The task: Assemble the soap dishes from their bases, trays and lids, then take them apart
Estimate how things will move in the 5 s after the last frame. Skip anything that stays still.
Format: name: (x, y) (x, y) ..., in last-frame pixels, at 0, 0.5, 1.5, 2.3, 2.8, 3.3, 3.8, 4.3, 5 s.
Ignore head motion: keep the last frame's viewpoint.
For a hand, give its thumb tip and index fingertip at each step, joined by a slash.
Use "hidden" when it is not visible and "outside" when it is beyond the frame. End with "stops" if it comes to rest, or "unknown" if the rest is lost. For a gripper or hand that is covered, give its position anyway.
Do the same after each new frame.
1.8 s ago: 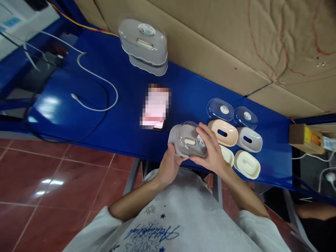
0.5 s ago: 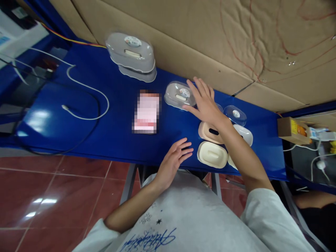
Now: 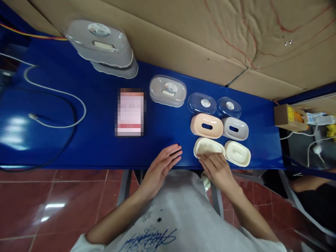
peach slotted soap tray: (207, 126) (207, 126) (177, 139) (182, 142) (181, 142) (182, 147) (185, 152) (183, 152) (182, 149)
clear lid with sticker: (202, 104) (202, 104) (202, 104) (192, 134) (185, 142) (188, 148) (194, 150) (191, 148) (188, 149)
cream soap dish base: (209, 149) (184, 153) (176, 143) (182, 143) (181, 143) (183, 147) (186, 152) (185, 152) (184, 150)
left hand: (171, 154)/(177, 147) (172, 149)/(181, 143) (165, 140)/(169, 131) (169, 139)/(178, 132) (167, 143)/(180, 134) (170, 153)/(180, 138) (172, 154)/(183, 139) (172, 153)/(180, 139) (167, 151)/(175, 137)
right hand: (201, 162)/(196, 155) (203, 145)/(200, 132) (182, 155)/(174, 142) (186, 148)/(191, 121) (178, 160)/(187, 132) (181, 169)/(191, 138) (185, 171)/(195, 140) (183, 167)/(193, 138) (179, 170)/(189, 141)

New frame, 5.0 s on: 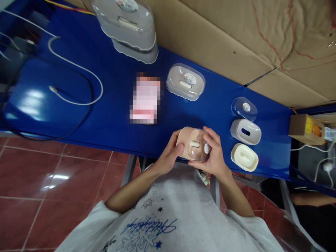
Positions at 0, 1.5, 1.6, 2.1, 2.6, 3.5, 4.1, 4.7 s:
peach slotted soap tray: (193, 143) (216, 99) stops
clear lid with sticker: (198, 145) (220, 94) stops
cream soap dish base: (194, 145) (215, 100) stops
gray slotted soap tray: (246, 131) (246, 131) (246, 131) (246, 131) (246, 131) (192, 136) stops
clear lid with sticker: (244, 109) (244, 109) (244, 109) (244, 109) (244, 109) (244, 109) (232, 126) (199, 139)
cream soap dish base: (245, 157) (245, 156) (239, 155) (211, 141) (198, 145) (197, 138) stops
left hand: (179, 143)/(187, 130) (191, 142)/(198, 136) (195, 146)/(201, 138) (187, 145)/(189, 133) (186, 139)/(197, 136) (177, 129)/(192, 127) (184, 130)/(195, 128) (183, 131)/(197, 131)
right hand: (186, 164)/(203, 136) (236, 161)/(240, 153) (227, 159)/(229, 154) (202, 146)/(203, 140) (205, 156)/(205, 145) (216, 138)/(214, 124) (226, 134)/(241, 120) (192, 155)/(205, 135)

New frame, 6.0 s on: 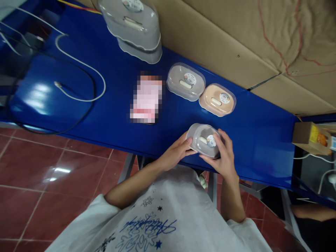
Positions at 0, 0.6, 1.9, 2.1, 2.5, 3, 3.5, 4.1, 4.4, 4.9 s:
gray slotted soap tray: (186, 84) (186, 84) (186, 84) (186, 84) (186, 84) (186, 84) (181, 123) (177, 136) (178, 136) (180, 105)
clear lid with sticker: (186, 80) (186, 80) (186, 80) (186, 80) (186, 80) (186, 80) (185, 117) (187, 79) stops
cream soap dish base: (185, 85) (185, 85) (185, 85) (185, 85) (185, 85) (185, 85) (180, 125) (177, 137) (177, 139) (172, 140)
peach slotted soap tray: (217, 101) (217, 101) (193, 139) (196, 139) (214, 116) stops
cream soap dish base: (216, 102) (216, 102) (192, 141) (194, 142) (197, 141) (207, 145) (211, 146) stops
gray slotted soap tray: (202, 140) (246, 124) (249, 120) stops
clear lid with sticker: (206, 140) (248, 122) (251, 118) stops
cream soap dish base: (202, 141) hidden (247, 122) stops
left hand: (190, 137)/(198, 128) (178, 142)/(184, 138) (175, 128)/(194, 128) (178, 128)/(197, 129) (193, 145)/(190, 126) (201, 151)/(207, 138) (173, 131)/(172, 113) (169, 143)/(168, 124) (172, 144)/(170, 122) (168, 152)/(159, 126)
right hand: (201, 155)/(215, 136) (219, 121)/(239, 93) (200, 135)/(205, 105) (192, 161)/(196, 129) (209, 129)/(216, 107) (182, 101)/(191, 62) (185, 136)/(181, 101) (183, 101)/(185, 74) (179, 155)/(170, 124) (178, 119)/(176, 99)

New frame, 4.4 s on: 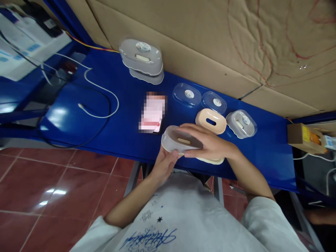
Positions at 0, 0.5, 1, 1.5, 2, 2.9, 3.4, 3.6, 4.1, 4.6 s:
gray slotted soap tray: (182, 141) (181, 116) (185, 116) stops
gray slotted soap tray: (242, 125) (242, 125) (241, 123) (238, 143) (216, 154) (240, 142) (243, 134) stops
clear lid with sticker: (243, 122) (243, 122) (243, 121) (247, 144) (243, 129) (239, 112) stops
cream soap dish base: (240, 126) (240, 126) (240, 125) (237, 144) (215, 155) (220, 160) (224, 158) (230, 157) (242, 160) (243, 159)
left hand: (177, 149)/(173, 130) (173, 157)/(164, 135) (180, 159)/(175, 137) (222, 177)/(205, 134) (215, 163)/(202, 137) (225, 174)/(212, 141) (232, 175)/(217, 142) (239, 176)/(224, 139) (225, 148)/(223, 135) (162, 156)/(164, 154)
right hand: (184, 158)/(174, 132) (180, 127)/(177, 110) (232, 127)/(242, 109) (237, 160)/(245, 128) unknown

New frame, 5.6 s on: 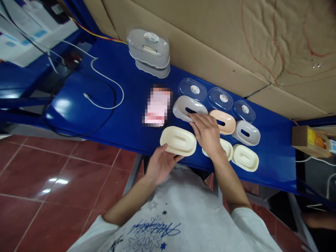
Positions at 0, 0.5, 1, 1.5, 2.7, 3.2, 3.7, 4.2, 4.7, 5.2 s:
gray slotted soap tray: (190, 110) (182, 134) (183, 136) (182, 135) (186, 135) (183, 134) (188, 90) stops
clear lid with sticker: (192, 90) (192, 90) (192, 90) (192, 90) (192, 137) (187, 133) (189, 88) stops
cream soap dish base: (178, 141) (179, 139) (183, 139) (182, 137) (188, 137) (184, 136) (188, 93) stops
cream soap dish base: (219, 149) (219, 149) (219, 149) (219, 149) (219, 149) (219, 149) (219, 149) (219, 149) (217, 147) (196, 141)
left hand: (169, 142)/(174, 133) (168, 136)/(178, 131) (167, 135)/(181, 131) (170, 133)/(183, 129) (174, 136)/(192, 136) (172, 134)/(182, 127) (182, 133)/(185, 123) (185, 134)/(191, 133) (187, 138)/(192, 135) (189, 140)/(195, 133)
right hand: (191, 124)/(187, 116) (187, 152)/(177, 137) (187, 153)/(179, 140) (188, 150)/(179, 138) (187, 152)/(194, 125) (183, 150)/(190, 120) (183, 103)/(188, 78) (195, 92)/(200, 68) (210, 158)/(206, 149) (216, 135)/(212, 124)

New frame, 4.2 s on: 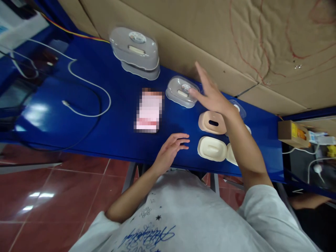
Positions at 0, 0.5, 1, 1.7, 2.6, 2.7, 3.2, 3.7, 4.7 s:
peach slotted soap tray: (213, 122) (213, 122) (214, 122) (192, 134) (193, 138) (193, 138) (192, 139) (197, 133) (214, 109)
clear lid with sticker: (213, 99) (213, 99) (213, 99) (213, 99) (204, 127) (199, 136) (196, 138) (201, 131) (215, 106)
cream soap dish base: (212, 149) (213, 147) (192, 143) (192, 137) (194, 139) (193, 139) (192, 140) (198, 134) (213, 110)
cream soap dish base: (233, 155) (233, 155) (233, 155) (233, 155) (233, 155) (233, 155) (233, 155) (233, 155) (239, 151)
left hand: (181, 139)/(187, 137) (183, 142)/(187, 138) (185, 144)/(190, 135) (181, 133)/(189, 129) (182, 135)/(190, 130) (180, 134)/(190, 131) (179, 133)/(189, 131) (182, 135)/(190, 129) (194, 144)/(199, 138)
right hand: (189, 95)/(191, 70) (207, 159)/(202, 151) (211, 136)/(207, 126) (193, 150)/(187, 138) (201, 140)/(204, 117) (197, 151)/(197, 127) (191, 153)/(192, 132) (197, 144)/(201, 121) (226, 155)/(224, 149)

